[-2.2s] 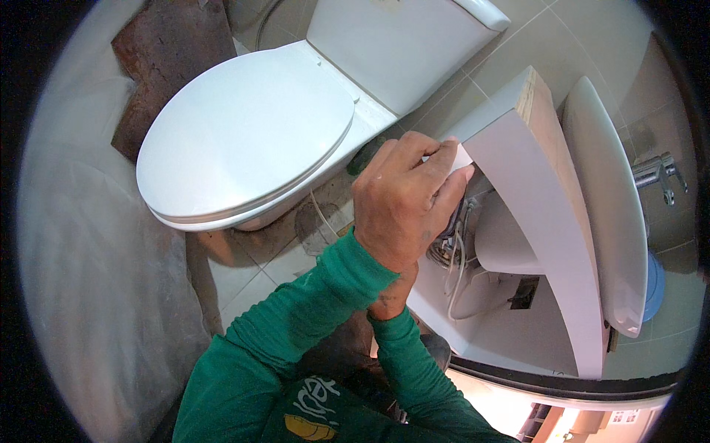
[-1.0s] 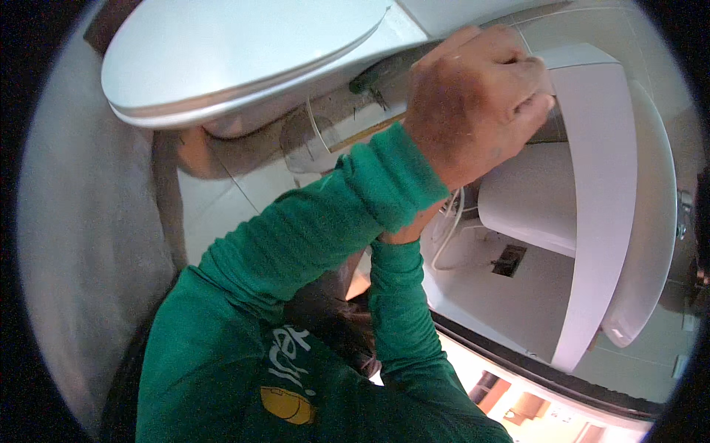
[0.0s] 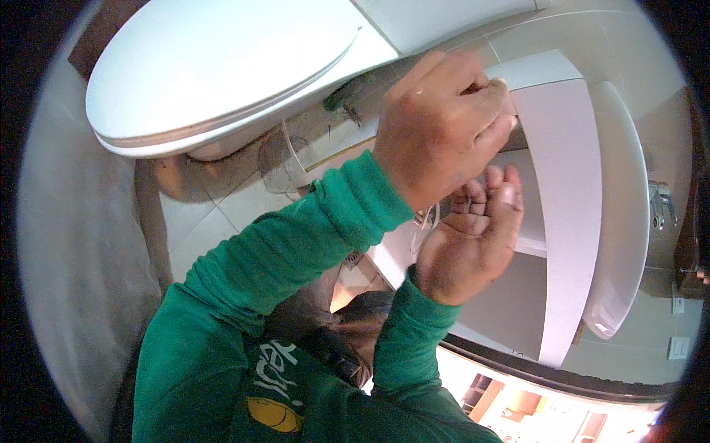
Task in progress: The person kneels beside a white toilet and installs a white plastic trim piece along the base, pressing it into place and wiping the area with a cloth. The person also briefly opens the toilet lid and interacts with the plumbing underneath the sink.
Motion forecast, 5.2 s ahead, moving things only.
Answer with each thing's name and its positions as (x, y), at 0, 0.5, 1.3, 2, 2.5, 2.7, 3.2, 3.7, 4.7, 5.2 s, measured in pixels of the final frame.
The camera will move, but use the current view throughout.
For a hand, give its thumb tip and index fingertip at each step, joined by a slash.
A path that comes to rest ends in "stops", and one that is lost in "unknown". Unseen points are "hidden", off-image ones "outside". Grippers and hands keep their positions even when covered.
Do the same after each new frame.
white plastic trim strip: (508, 106) (509, 106) (475, 96) (436, 77) (440, 80) (444, 88) (484, 107) (510, 108) (463, 89) (446, 95)
left hand: (500, 121)/(504, 89) (500, 124)/(507, 90) (487, 119)/(499, 83) (469, 102)/(462, 67) (490, 102)/(473, 66) (490, 104)/(479, 71) (493, 118)/(496, 87) (506, 124)/(508, 94) (488, 106)/(487, 72) (482, 115)/(476, 69)
right hand: (502, 189)/(497, 166) (536, 173)/(525, 150) (356, 161)/(363, 154) (338, 153)/(342, 156) (339, 158)/(348, 154) (337, 169)/(349, 154) (362, 176)/(366, 153) (380, 188)/(364, 161) (370, 166)/(367, 143) (357, 154)/(362, 146)

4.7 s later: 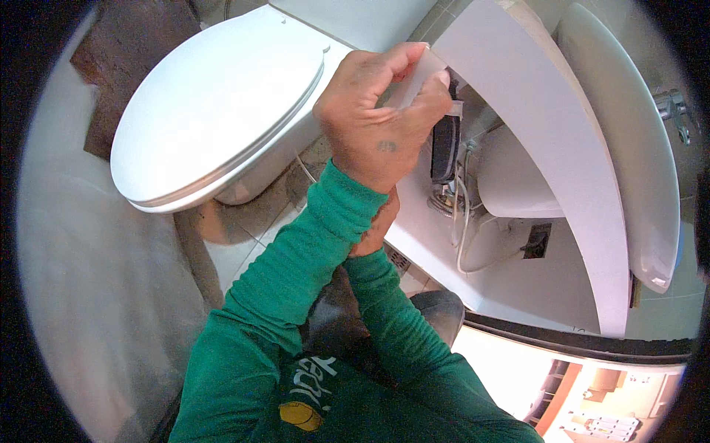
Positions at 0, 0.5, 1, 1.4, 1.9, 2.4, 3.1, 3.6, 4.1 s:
white plastic trim strip: (418, 75) (406, 87) (392, 68) (383, 56) (383, 52) (400, 90) (426, 92) (406, 77) (440, 68)
left hand: (435, 80)/(418, 50) (434, 92)/(408, 52) (418, 75)/(403, 49) (409, 71)/(397, 46) (409, 69)/(397, 42) (420, 91)/(399, 62) (438, 92)/(413, 61) (397, 102)/(387, 67) (434, 90)/(419, 55)
right hand: (370, 174)/(364, 155) (356, 167)/(358, 159) (340, 169)/(349, 163) (331, 175)/(345, 161) (334, 176)/(342, 163) (377, 171)/(369, 158) (363, 178)/(373, 161) (356, 163)/(360, 162) (377, 169)/(374, 156)

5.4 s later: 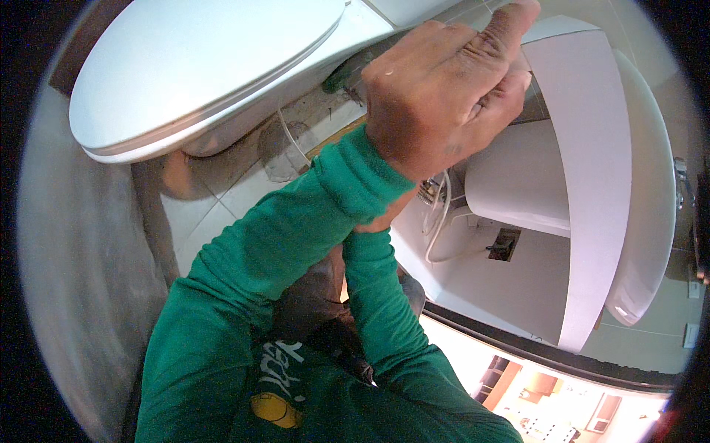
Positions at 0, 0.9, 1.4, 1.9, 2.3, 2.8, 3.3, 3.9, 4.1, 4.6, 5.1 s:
white plastic trim strip: (521, 60) (430, 77) (433, 62) (432, 75) (456, 75) (447, 82) (497, 74) (443, 63) (401, 81) (391, 83) (383, 83)
left hand: (517, 60)/outside (441, 94)/(438, 63) (439, 90)/(436, 64) (449, 97)/(444, 63) (466, 95)/(453, 62) (465, 101)/(457, 61) (472, 106)/(469, 70) (459, 87)/(454, 44) (454, 65)/(445, 28) (468, 49)/(448, 15) (490, 41)/(461, 2)
right hand: (379, 145)/(389, 127) (370, 129)/(376, 124) (368, 128)/(372, 122) (369, 134)/(382, 124) (373, 130)/(385, 123) (376, 128)/(384, 127) (386, 132)/(382, 119) (368, 121)/(376, 118) (358, 114)/(364, 115) (352, 106)/(359, 110) (347, 108)/(357, 114)

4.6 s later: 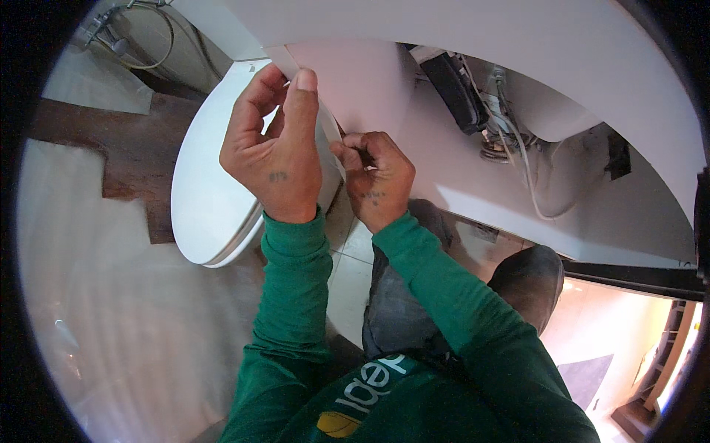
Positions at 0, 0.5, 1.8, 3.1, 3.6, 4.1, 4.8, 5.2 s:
white plastic trim strip: (326, 122) (315, 131) (317, 61) (344, 82) (338, 71) (345, 54) (342, 63) (328, 121)
left hand: (301, 71)/(278, 65) (288, 59)/(266, 55) (312, 62)/(296, 54) (290, 51)/(297, 44) (284, 40)/(303, 44) (323, 61)/(304, 58) (340, 70)/(317, 61) (306, 76)/(302, 63)
right hand: (341, 147)/(349, 144) (339, 150)/(349, 148) (360, 151)/(361, 145) (354, 148)/(368, 148) (354, 149)/(367, 147) (362, 144)/(371, 140) (364, 145)/(370, 140) (366, 112)/(371, 105)

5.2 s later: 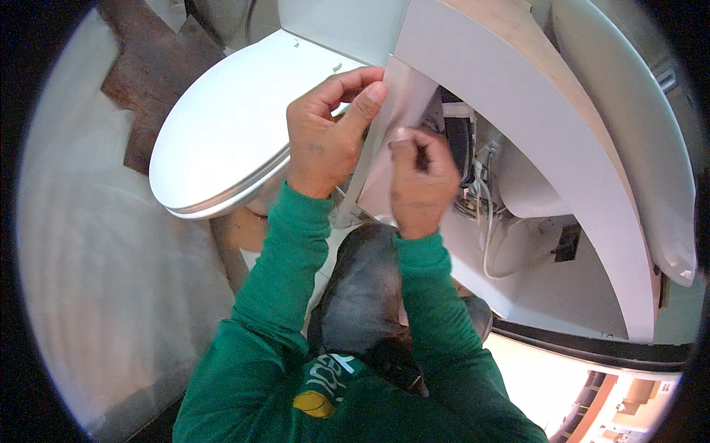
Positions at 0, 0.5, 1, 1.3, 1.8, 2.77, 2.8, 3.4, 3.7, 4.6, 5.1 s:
white plastic trim strip: (377, 127) (388, 107) (406, 73) (402, 76) (382, 124) (406, 96) (407, 96) (383, 135) (381, 147) (380, 127) (401, 102)
left hand: (385, 83)/(380, 69) (393, 64)/(393, 63) (395, 50)/(400, 63) (385, 43)/(397, 61) (377, 46)/(390, 52) (391, 90)/(391, 89) (392, 89)/(392, 89) (398, 89)/(381, 67) (395, 89)/(375, 65) (383, 69)/(376, 55) (410, 110)/(392, 86)
right hand: (402, 134)/(406, 130) (429, 85)/(425, 78) (428, 73)/(427, 66) (419, 66)/(417, 60) (397, 60)/(409, 59) (397, 108)/(421, 110) (397, 109)/(421, 111) (429, 124)/(425, 117) (418, 105)/(420, 92) (419, 86)/(418, 70) (422, 86)/(433, 81)

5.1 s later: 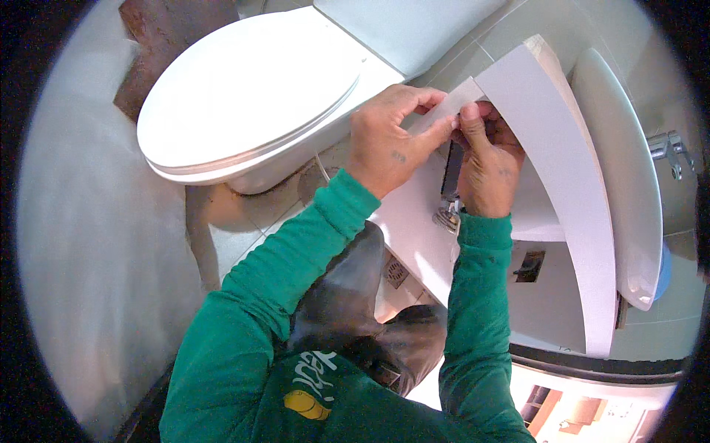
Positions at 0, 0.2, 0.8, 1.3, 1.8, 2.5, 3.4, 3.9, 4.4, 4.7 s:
white plastic trim strip: (442, 113) (447, 114) (418, 131) (418, 125) (424, 113) (438, 118) (439, 118) (413, 139) (400, 151) (413, 139)
left hand: (448, 123)/(438, 97) (451, 121)/(443, 95) (413, 149)/(402, 128) (412, 146)/(401, 127) (412, 141)/(405, 116) (423, 142)/(419, 116) (433, 139)/(424, 113) (407, 159)/(400, 130) (382, 176)/(377, 152) (406, 168)/(398, 132)
right hand: (468, 107)/(474, 104) (473, 104)/(477, 105) (455, 124)/(456, 126) (440, 115)/(447, 120) (436, 118)/(455, 116) (473, 84)/(473, 94) (484, 83)/(483, 100) (422, 123)/(458, 125) (433, 119)/(453, 131) (442, 114)/(461, 128)

